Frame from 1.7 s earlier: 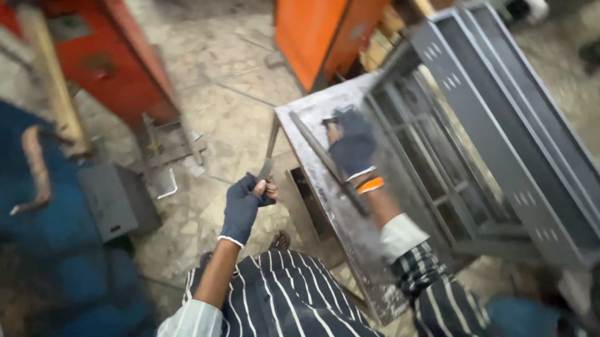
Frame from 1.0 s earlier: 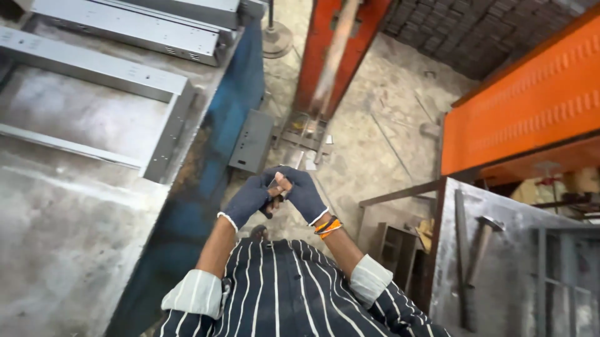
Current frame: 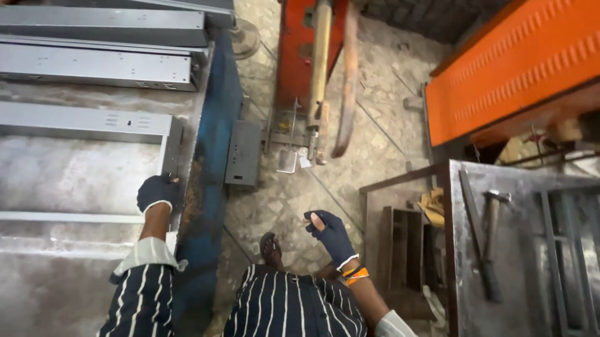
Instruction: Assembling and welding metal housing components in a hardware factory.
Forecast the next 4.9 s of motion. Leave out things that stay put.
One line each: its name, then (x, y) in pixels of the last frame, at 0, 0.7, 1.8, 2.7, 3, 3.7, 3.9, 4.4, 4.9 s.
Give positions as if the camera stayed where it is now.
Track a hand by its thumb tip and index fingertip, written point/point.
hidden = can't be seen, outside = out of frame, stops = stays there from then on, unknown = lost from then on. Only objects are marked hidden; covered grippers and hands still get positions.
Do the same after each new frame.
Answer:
grey sheet-metal housing frame: (89, 167) (267, 251) (439, 281) (338, 224) (337, 204) (326, 190) (327, 189) (327, 193) (340, 214)
small flat metal strip: hidden hidden (365, 281) (303, 163) (308, 163) (308, 156) stops
left hand: (177, 179)/(171, 180) (358, 243)/(350, 241) (374, 267)/(374, 283) (287, 161)/(281, 161) (299, 150)/(300, 140) (322, 156)/(314, 135) (321, 154)/(313, 136) (320, 154)/(312, 138) (321, 161)/(312, 138)
right hand: (314, 216)/(305, 217) (345, 212)/(333, 209) (367, 194)/(351, 189) (334, 218)/(353, 161) (335, 216)/(353, 161) (332, 209)/(351, 160) (330, 208)/(352, 161) (327, 207)/(349, 161) (327, 206)/(351, 151)

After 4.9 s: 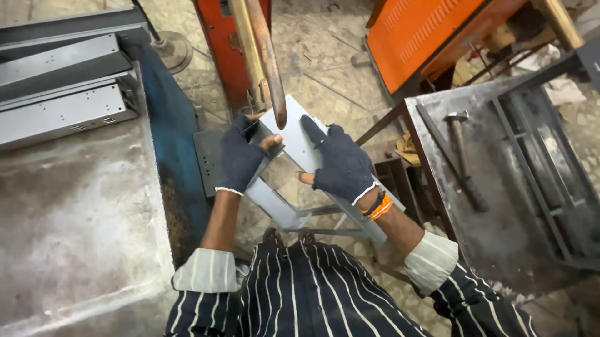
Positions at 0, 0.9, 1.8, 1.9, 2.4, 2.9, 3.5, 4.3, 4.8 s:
small flat metal strip: (266, 139) (274, 138) (277, 145) (276, 144) (274, 149) (276, 152) (278, 153) (278, 144) (280, 145)
left hand: (282, 136)/(266, 117) (288, 149)/(268, 117) (274, 117)/(260, 95) (273, 119)/(265, 102) (270, 126)/(271, 114) (268, 126)/(269, 116) (272, 132)/(272, 121) (299, 159)/(273, 123) (297, 159)/(276, 120)
right hand: (302, 178)/(307, 116) (303, 176)/(314, 118) (303, 180)/(311, 120) (304, 180)/(312, 121) (305, 178)/(313, 122) (307, 181)/(319, 122) (309, 180)/(320, 124) (308, 183)/(322, 125) (308, 186)/(322, 129)

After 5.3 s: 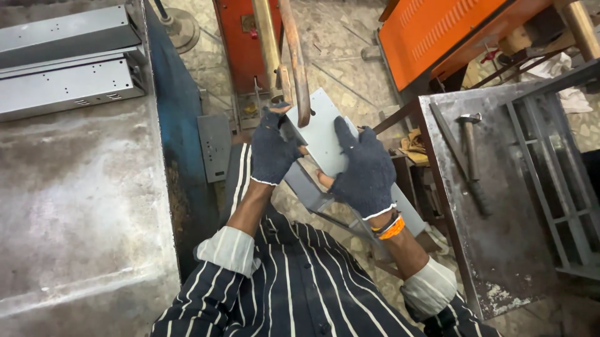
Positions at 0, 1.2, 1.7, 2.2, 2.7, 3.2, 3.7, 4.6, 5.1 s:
grey sheet-metal housing frame: (328, 159) (325, 153) (325, 151) (336, 139) (346, 139) (335, 155) (328, 164) (352, 213) (369, 205)
small flat metal strip: (292, 134) hidden hidden hidden hidden hidden hidden (297, 163) (329, 153)
left hand: (315, 147)/(289, 108) (308, 138)/(289, 103) (307, 142)/(286, 107) (319, 139)/(276, 94) (325, 146)/(283, 106) (318, 152)/(283, 100) (310, 158)/(291, 130) (290, 172)/(287, 172) (316, 159)/(317, 167)
right hand: (319, 177)/(340, 120) (314, 169)/(337, 114) (317, 169)/(334, 116) (337, 157)/(338, 103) (349, 159)/(343, 107) (335, 175)/(343, 122) (320, 181)/(348, 128) (337, 222)/(390, 180) (410, 266)/(478, 213)

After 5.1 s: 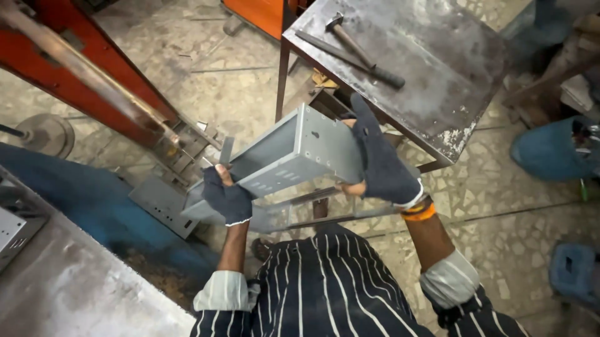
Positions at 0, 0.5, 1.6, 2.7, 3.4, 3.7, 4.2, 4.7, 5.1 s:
grey sheet-metal housing frame: (281, 168) (292, 155) (265, 156) (265, 162) (270, 176) (277, 173) (277, 165) (270, 140) (293, 126)
hammer with wooden handle: (349, 40) (349, 40) (331, 72) (321, 76) (346, 69) (337, 23) (329, 44) stops
small flat metal strip: (226, 152) (240, 143) (221, 141) (223, 140) (239, 146) (239, 154) (245, 138) (264, 92) (271, 103)
left hand: (218, 166)/(228, 170) (244, 154)/(247, 159) (224, 153)/(228, 161) (224, 154)/(228, 161) (244, 161)/(244, 165) (242, 167)/(244, 173) (248, 152)/(249, 158) (265, 104)/(264, 117) (272, 115)/(271, 122)
right hand: (338, 191)/(350, 110) (357, 88)/(339, 59) (356, 76)/(349, 77) (371, 70)/(360, 40) (392, 52)/(382, 46) (369, 24)/(360, 14) (359, 26)/(361, 11) (300, 119)/(299, 113) (315, 116)/(321, 104)

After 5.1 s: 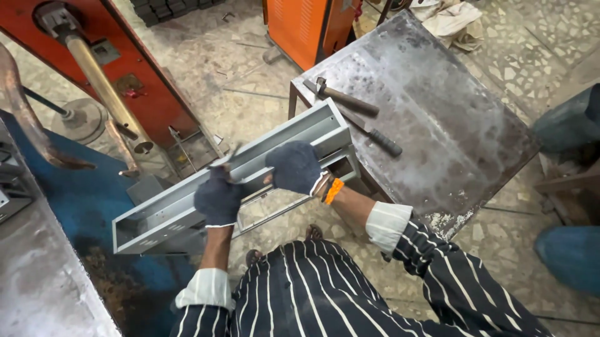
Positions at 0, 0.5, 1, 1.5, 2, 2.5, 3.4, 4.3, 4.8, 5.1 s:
grey sheet-metal housing frame: (244, 183) (199, 214) (198, 210) (141, 246) (153, 251) (150, 285) (84, 258) (71, 248) (70, 237) (67, 241)
small flat metal strip: (231, 154) (235, 161) (157, 188) (178, 193) (49, 243) (102, 249) (17, 210) (12, 203) (53, 221) (108, 150)
left hand: (227, 167)/(226, 173) (224, 180)/(222, 176) (147, 217)/(140, 204) (175, 206)/(173, 200) (24, 257)/(43, 259) (91, 262)/(114, 268) (3, 221)/(25, 230) (0, 217)/(29, 227) (59, 221)/(54, 214) (38, 198)/(21, 182)
right hand: (265, 179)/(274, 169) (240, 202)/(246, 192) (235, 206)/(245, 188) (199, 236)/(203, 228) (186, 247)/(191, 234) (189, 232)/(183, 221) (92, 217)/(89, 154) (91, 212)/(82, 149) (53, 225)/(53, 213) (114, 146)/(123, 145)

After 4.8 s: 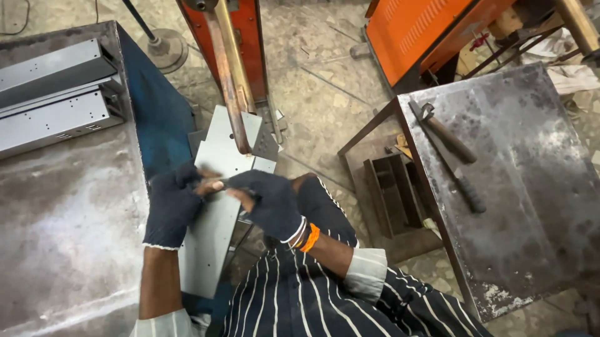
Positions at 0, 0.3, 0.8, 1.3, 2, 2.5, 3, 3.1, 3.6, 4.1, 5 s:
grey sheet-metal housing frame: (220, 201) (221, 206) (225, 207) (225, 208) (225, 210) (226, 209) (225, 208) (227, 208) (225, 209) (222, 218) (226, 224)
small flat metal strip: (221, 184) (286, 135) (271, 130) (259, 125) hidden hidden hidden hidden hidden hidden hidden
left hand: (218, 184)/(211, 174) (214, 158)/(199, 135) (216, 157)/(210, 137) (219, 159)/(214, 141) (217, 158)/(205, 141) (217, 157)/(209, 143) (217, 155)/(211, 148) (217, 155)/(212, 153) (218, 154)/(212, 148) (212, 165)/(205, 151) (215, 172)/(209, 158)
right hand: (231, 192)/(234, 182) (295, 134)/(300, 135) (284, 137)/(278, 126) (269, 125)/(258, 121) (260, 123)/(246, 119) (246, 164)/(253, 120) (249, 159)/(257, 122) (246, 160)/(257, 120) (246, 160)/(258, 122) (240, 168)/(252, 128) (246, 176)/(256, 137)

